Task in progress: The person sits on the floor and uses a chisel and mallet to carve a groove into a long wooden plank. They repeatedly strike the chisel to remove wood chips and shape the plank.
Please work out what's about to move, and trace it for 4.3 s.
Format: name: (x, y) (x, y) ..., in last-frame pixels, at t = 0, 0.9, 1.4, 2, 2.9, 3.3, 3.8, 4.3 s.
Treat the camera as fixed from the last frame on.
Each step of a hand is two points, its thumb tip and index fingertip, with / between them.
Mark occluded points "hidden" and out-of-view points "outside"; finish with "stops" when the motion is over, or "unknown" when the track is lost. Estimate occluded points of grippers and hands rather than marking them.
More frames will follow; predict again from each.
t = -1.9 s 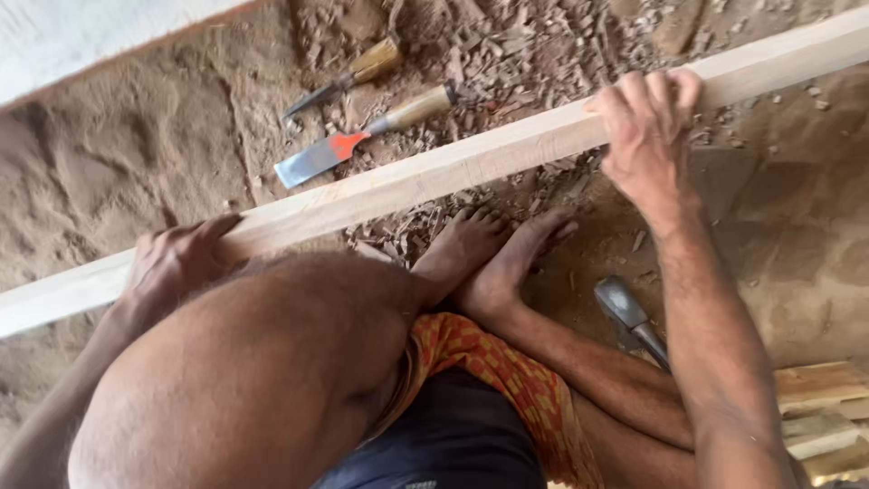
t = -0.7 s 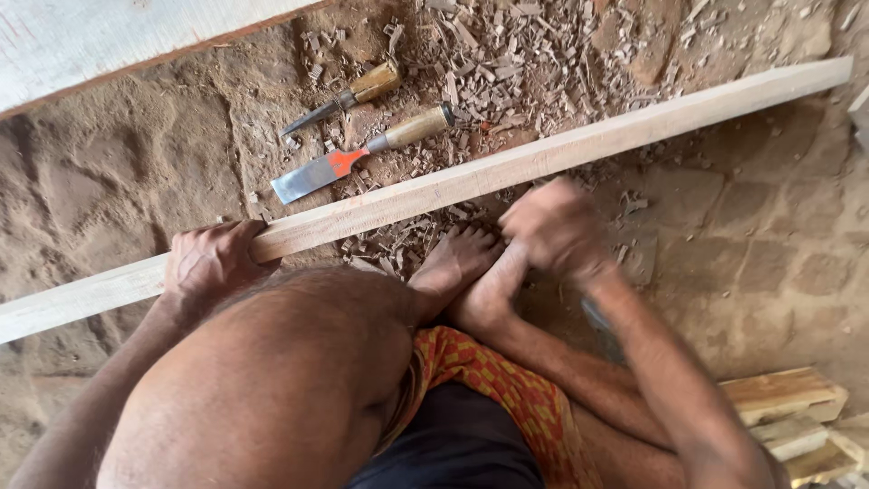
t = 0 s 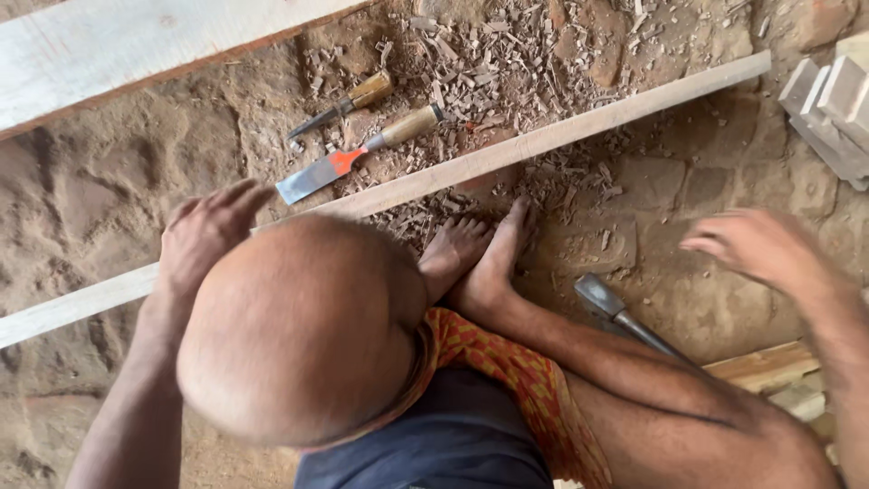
left hand: (253, 238)/(255, 208) (365, 352)/(341, 334) (341, 170)/(358, 158) (399, 255)/(404, 213) (412, 186)/(417, 166) (457, 188)/(461, 198) (463, 160)/(456, 132) (458, 149)/(463, 137)
right hand: (615, 245)/(610, 233) (559, 223)/(554, 205) (552, 276)/(543, 250) (515, 258)/(507, 241) (497, 257)/(503, 232) (491, 245)/(494, 222) (484, 232)/(482, 206) (600, 207)/(602, 192)

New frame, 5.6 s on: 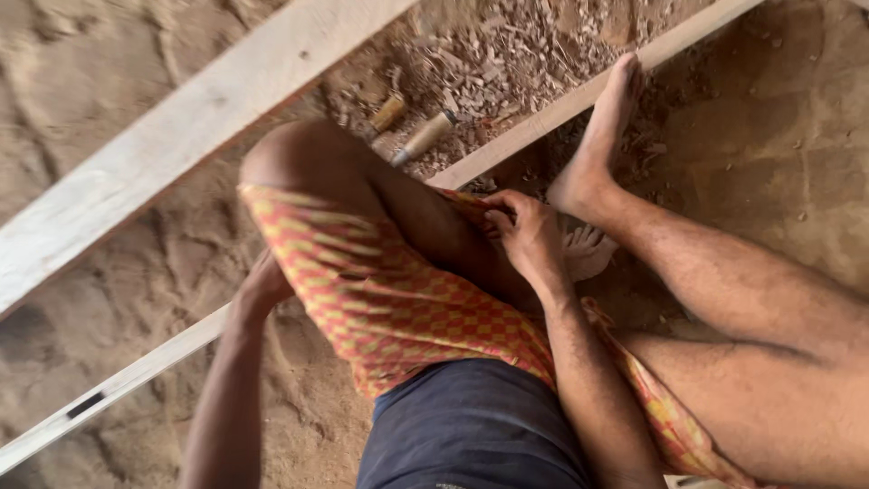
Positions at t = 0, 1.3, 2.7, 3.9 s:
long narrow wooden plank with mortise slots: (455, 175) (466, 207) (465, 221) (461, 190)
left hand: (337, 266)/(334, 239) (317, 302)/(300, 305) (336, 313)/(327, 292) (349, 289)/(335, 258)
right hand: (490, 211)/(489, 200) (628, 144)/(613, 117) (589, 185)/(559, 154) (554, 159)/(529, 131)

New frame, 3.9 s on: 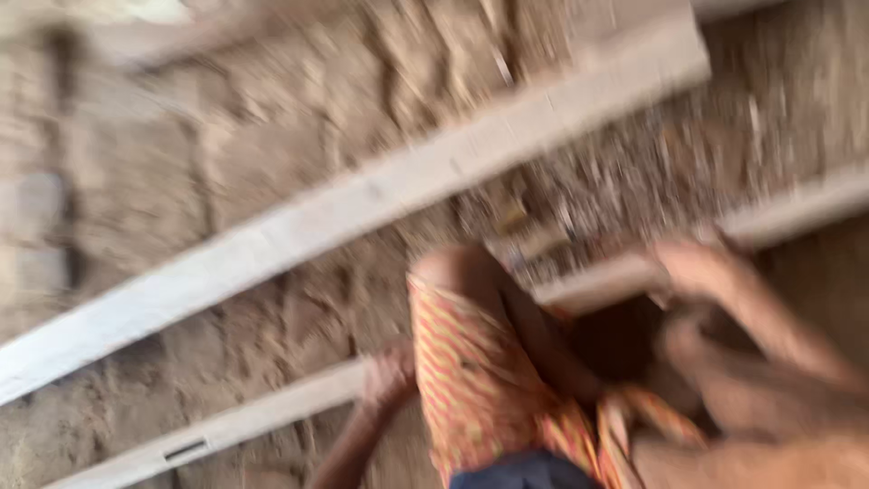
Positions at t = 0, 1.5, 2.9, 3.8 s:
wide chisel with orange neck: (532, 246) (532, 246) (532, 246) (703, 217)
narrow chisel with yellow-brown handle: (505, 220) (505, 220) (569, 198) (682, 160)
dark metal mallet bar: (789, 403) (789, 403) (774, 393) (836, 436)
left hand: (431, 370)/(422, 337) (420, 221)/(411, 199) (545, 196)/(545, 195) (704, 272)/(679, 219)
right hand: (653, 281)/(630, 251) (720, 244)/(708, 245) (709, 255)/(695, 257) (713, 251)/(704, 254)

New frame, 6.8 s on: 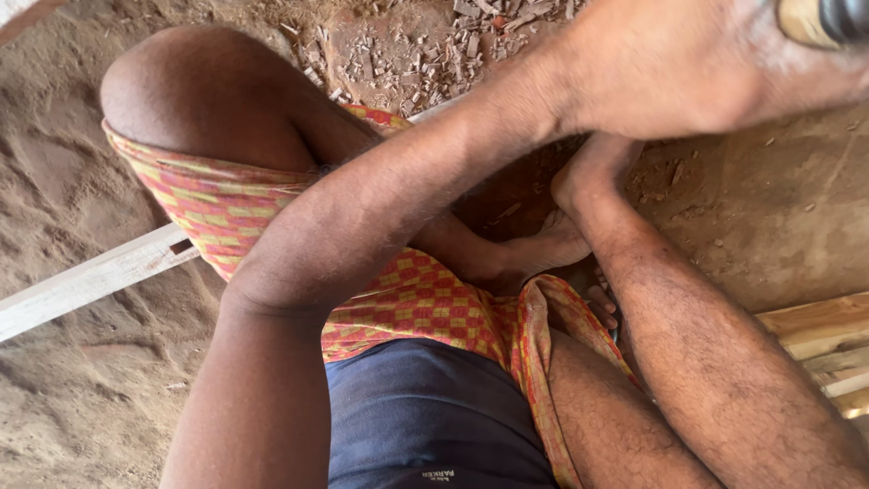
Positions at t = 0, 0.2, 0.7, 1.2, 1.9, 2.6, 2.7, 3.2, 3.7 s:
wide chisel with orange neck: hidden (840, 68) (835, 167) (839, 138) (845, 104) (853, 89) (841, 88) (857, 75) (808, 153)
dark metal mallet bar: hidden hidden outside (840, 293) (842, 243) (857, 302) (843, 288) (843, 280) (850, 231)
right hand: (632, 63)/(642, 67) (620, 65)/(629, 75) (598, 70)/(609, 84) (602, 67)/(619, 83) (596, 71)/(613, 87) (588, 74)/(606, 91) (588, 76)/(606, 94) (589, 76)/(606, 95) (577, 86)/(593, 103)

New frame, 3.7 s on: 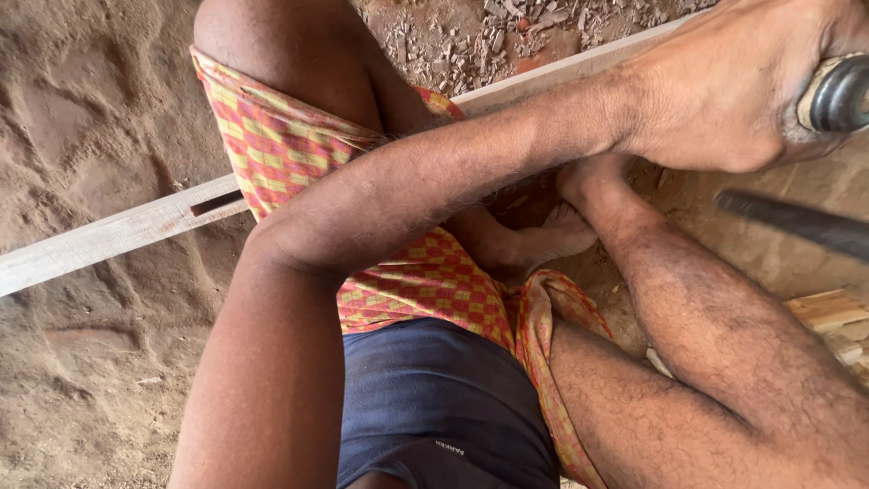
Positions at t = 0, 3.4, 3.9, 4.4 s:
wide chisel with orange neck: (831, 95) hidden hidden outside
dark metal mallet bar: (808, 224) (739, 223) (737, 221) (835, 62)
right hand: (579, 96)/(590, 113) (868, 260)/(819, 270) (851, 251)/(807, 261) (638, 99)/(613, 126)

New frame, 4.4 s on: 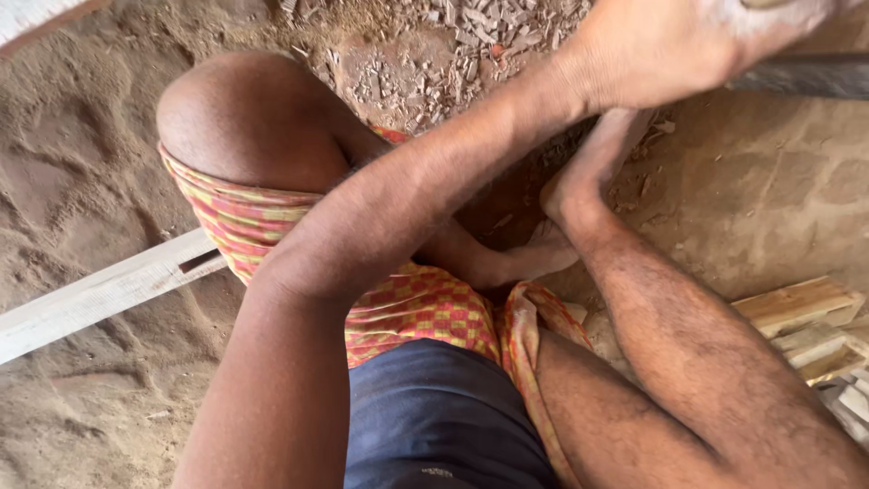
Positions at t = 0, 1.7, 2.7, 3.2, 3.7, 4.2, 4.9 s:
wide chisel with orange neck: (767, 4) hidden hidden hidden (778, 17) (742, 39) (393, 52)
dark metal mallet bar: (808, 76) (838, 328) (853, 342) (832, 308) (785, 263) (739, 218) (768, 216)
left hand: (824, 11)/(833, 0) (842, 11)/outside (840, 22)/outside (811, 9)/(801, 9) (788, 49)/(779, 25) (786, 92)/(787, 36) outside
right hand: (617, 112)/(594, 139) (613, 104)/(593, 130) (605, 104)/(590, 130) (606, 97)/(592, 123) (601, 100)/(589, 125) (706, 128)/(680, 155) (799, 180)/(826, 189)

